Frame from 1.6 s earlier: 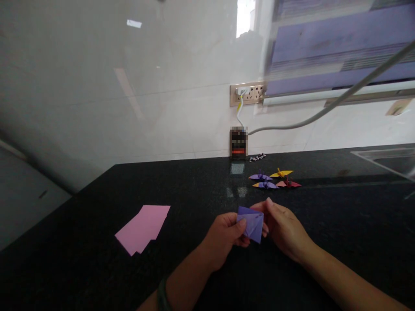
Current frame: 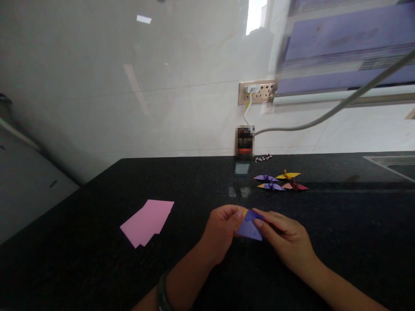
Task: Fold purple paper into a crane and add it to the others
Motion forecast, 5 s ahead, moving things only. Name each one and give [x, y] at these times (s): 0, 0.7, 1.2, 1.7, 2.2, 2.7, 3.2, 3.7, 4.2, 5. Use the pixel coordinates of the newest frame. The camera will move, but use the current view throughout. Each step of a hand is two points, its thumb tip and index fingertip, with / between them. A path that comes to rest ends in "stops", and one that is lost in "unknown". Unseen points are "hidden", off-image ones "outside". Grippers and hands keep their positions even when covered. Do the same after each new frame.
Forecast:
purple origami paper: [250, 225] [246, 230] [246, 231] [246, 231] [245, 230] [246, 231] [246, 230] [245, 228] [247, 233] [251, 215]
left hand: [246, 212]/[252, 214] [245, 214]/[249, 217] [245, 216]/[250, 217] [246, 213]/[247, 220] [245, 214]/[246, 218] [247, 216]/[247, 219] [251, 220]/[248, 219] [238, 206]/[246, 216] [250, 218]/[248, 223] [255, 222]/[256, 222]
right hand: [257, 225]/[249, 214] [260, 234]/[245, 223] [259, 236]/[244, 228] [258, 225]/[248, 223] [249, 226]/[257, 238] [249, 228]/[257, 237] [249, 229]/[258, 239] [250, 228]/[259, 237] [249, 227]/[258, 240] [255, 218]/[256, 224]

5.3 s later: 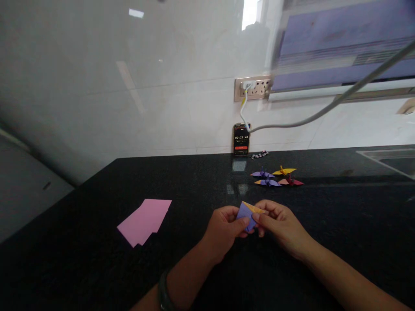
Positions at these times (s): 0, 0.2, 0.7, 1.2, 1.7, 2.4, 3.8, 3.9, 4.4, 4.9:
purple origami paper: [248, 214] [250, 218] [251, 226] [250, 218] [249, 217] [252, 221] [248, 207] stops
left hand: [251, 219]/[253, 219] [252, 219]/[254, 219] [252, 220]/[254, 217] [248, 214]/[250, 215] [250, 214]/[252, 215] [252, 217]/[252, 217] [248, 211]/[247, 205] [248, 211]/[247, 206] [247, 210]/[247, 206] [245, 210]/[245, 207]
right hand: [252, 215]/[252, 217] [251, 215]/[247, 213] [257, 218]/[247, 216] [255, 212]/[250, 206] [253, 215]/[253, 221] [254, 215]/[250, 216] [254, 213]/[256, 216] [253, 213]/[255, 217] [253, 214]/[254, 218] [252, 215]/[256, 207]

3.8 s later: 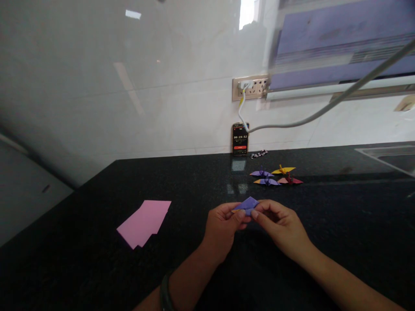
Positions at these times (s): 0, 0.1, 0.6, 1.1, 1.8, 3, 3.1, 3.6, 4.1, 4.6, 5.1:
purple origami paper: [247, 206] [247, 206] [247, 207] [247, 209] [247, 217] [249, 214] [249, 213] [250, 212] stops
left hand: [247, 210]/[246, 205] [247, 211]/[247, 206] [246, 210]/[246, 206] [244, 210]/[244, 207] [243, 208]/[247, 210] [250, 220]/[251, 216] [250, 221]/[252, 216] [248, 218]/[254, 218] [250, 220]/[255, 214] [251, 221]/[254, 211] [248, 218]/[251, 215]
right hand: [253, 213]/[255, 215] [253, 213]/[255, 216] [252, 214]/[253, 218] [251, 215]/[255, 207] [248, 215]/[248, 224] [249, 213]/[247, 219] stops

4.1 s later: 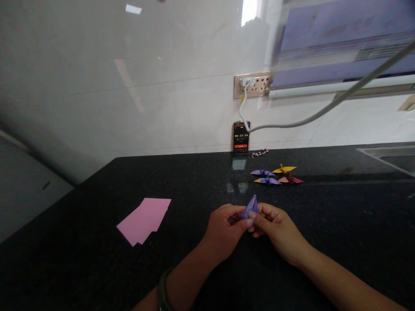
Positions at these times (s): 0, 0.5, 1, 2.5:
left hand: [250, 219]/[255, 213] [251, 220]/[254, 211] [248, 217]/[251, 214] [248, 216]/[248, 219]

